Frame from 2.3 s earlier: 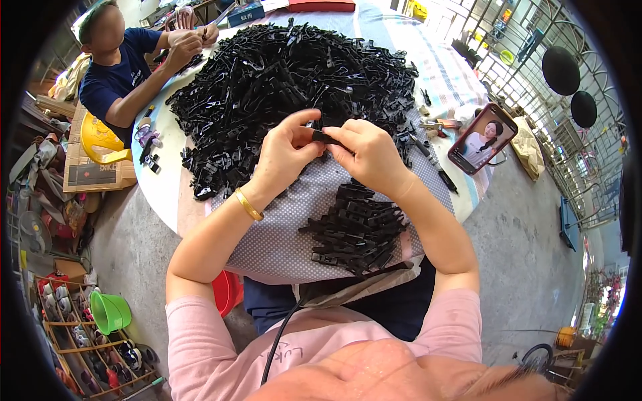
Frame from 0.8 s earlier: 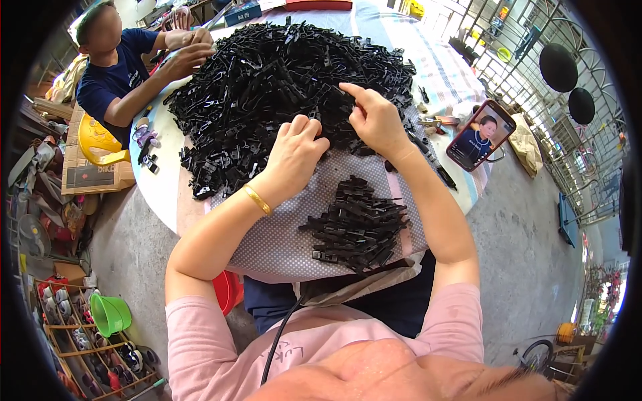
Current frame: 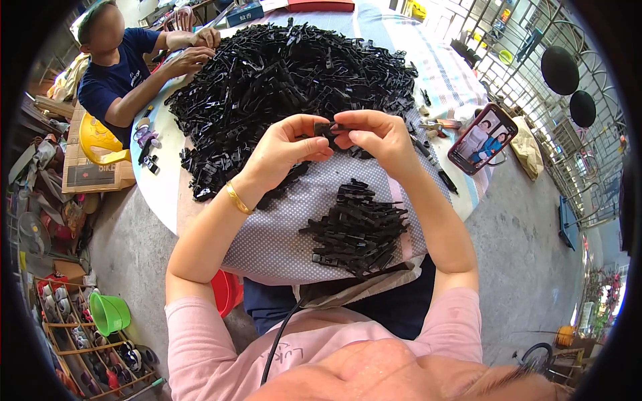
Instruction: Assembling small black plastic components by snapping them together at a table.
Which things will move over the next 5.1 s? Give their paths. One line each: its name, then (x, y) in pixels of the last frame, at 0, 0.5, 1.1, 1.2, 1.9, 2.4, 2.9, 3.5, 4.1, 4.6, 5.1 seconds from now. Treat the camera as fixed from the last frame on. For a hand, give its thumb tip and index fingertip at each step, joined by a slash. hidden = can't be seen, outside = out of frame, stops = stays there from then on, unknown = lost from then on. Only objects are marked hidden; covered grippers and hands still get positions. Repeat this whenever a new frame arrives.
left hand: (321, 140)/(322, 123) (321, 140)/(316, 124) (322, 146)/(324, 117) (323, 145)/(323, 117) (330, 158)/(331, 147) (311, 155)/(314, 152) (301, 125)/(309, 113) (325, 148)/(324, 134) (312, 126)/(316, 134) (309, 126)/(317, 138) (324, 149)/(324, 135)
right hand: (347, 130)/(336, 119) (332, 139)/(328, 127) (339, 145)/(332, 128) (340, 145)/(333, 128) (334, 131)/(330, 119) (337, 115)/(334, 99) (367, 112)/(356, 97) (356, 120)/(353, 111) (329, 152)/(326, 133) (330, 145)/(327, 132) (334, 152)/(336, 126)

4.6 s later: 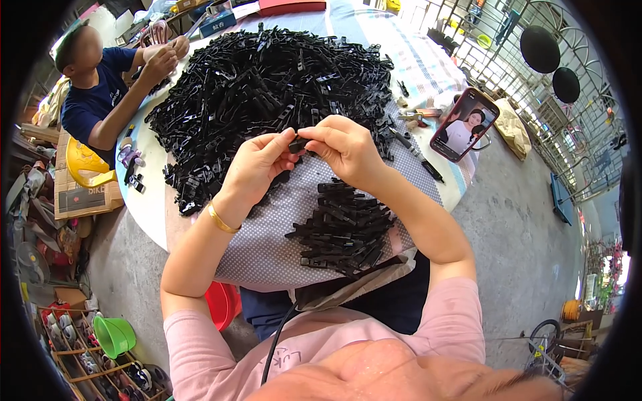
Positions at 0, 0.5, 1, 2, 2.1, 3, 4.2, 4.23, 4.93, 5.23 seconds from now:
black plastic clip: (298, 144) (308, 141) (326, 152) (308, 162) (307, 164) hidden hidden hidden hidden hidden
left hand: (284, 130)/(295, 141) (302, 151)/(301, 137) (314, 164)/(318, 148) (303, 148)/(312, 163) (303, 147)/(311, 164) (172, 151)/(179, 149) (301, 280)/(309, 208) (312, 286)/(325, 209) (334, 320)/(344, 309) (324, 271)/(331, 254)
right hand: (307, 147)/(302, 134) (311, 153)/(312, 127) (352, 150)/(334, 126) (305, 171)/(312, 159) (305, 173)/(311, 161) (334, 122)/(336, 115) (388, 280)/(377, 209) (376, 276)/(371, 201) (359, 277)/(358, 270) (341, 261)/(335, 247)

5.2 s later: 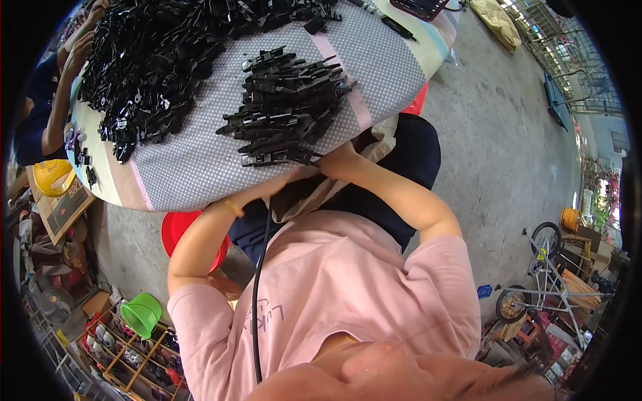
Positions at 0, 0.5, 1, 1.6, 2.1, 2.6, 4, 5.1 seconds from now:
small pile of assembled black clips: (284, 106) (284, 106) (284, 106) (275, 112) (299, 126) (278, 128) hidden hidden
beige woven sack: (326, 188) (335, 196) (335, 176) hidden hidden (361, 174) (355, 175) (345, 194)
left hand: (293, 169)/(297, 147) (330, 191)/(331, 189) unknown
right hand: (316, 154)/(307, 140) (333, 195)/(334, 195) (346, 176)/(338, 155) (291, 160)/(248, 98) (322, 175)/(301, 136) (353, 205)/(352, 193) (401, 129)/(411, 105) (377, 155)/(370, 138)

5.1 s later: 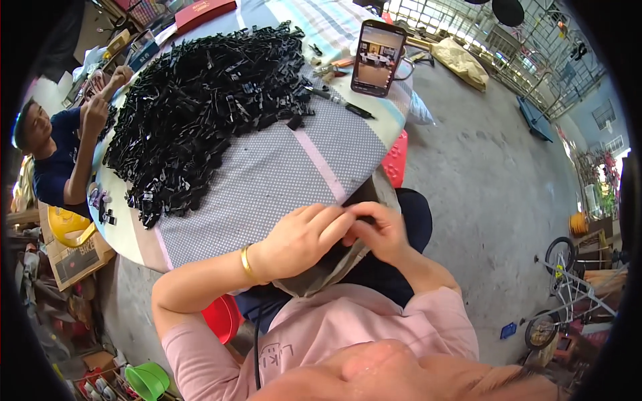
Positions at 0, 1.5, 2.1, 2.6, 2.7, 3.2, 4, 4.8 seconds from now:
beige woven sack: (336, 261) (326, 252) stops
black plastic clip: hidden (243, 139) (230, 128) (211, 133) (211, 131) (220, 128) (271, 200) (271, 200)
left hand: (334, 241)/(347, 214) (240, 145)/(238, 144) (221, 132)/(223, 121) (207, 128)/(221, 129) (206, 128)/(220, 130) (218, 133)/(221, 128) (266, 175)/(268, 160) (240, 148)/(237, 128)
right hand: (355, 222)/(346, 210) (263, 115)/(263, 103) (246, 117)/(246, 104) (230, 127)/(211, 121) (228, 127)/(212, 121) (230, 132)/(218, 112) (244, 112)/(248, 102) (237, 106)/(229, 102)

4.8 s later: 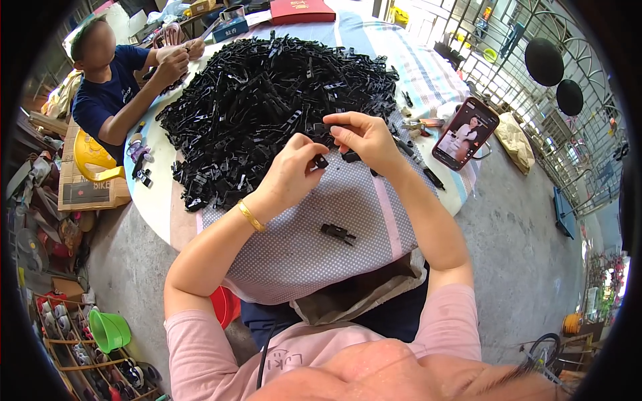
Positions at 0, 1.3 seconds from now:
black plastic clip: (319, 161) (316, 145)
left hand: (317, 171)/(321, 150) (305, 151)/(299, 117)
right hand: (333, 130)/(324, 121) (319, 155)/(313, 133)

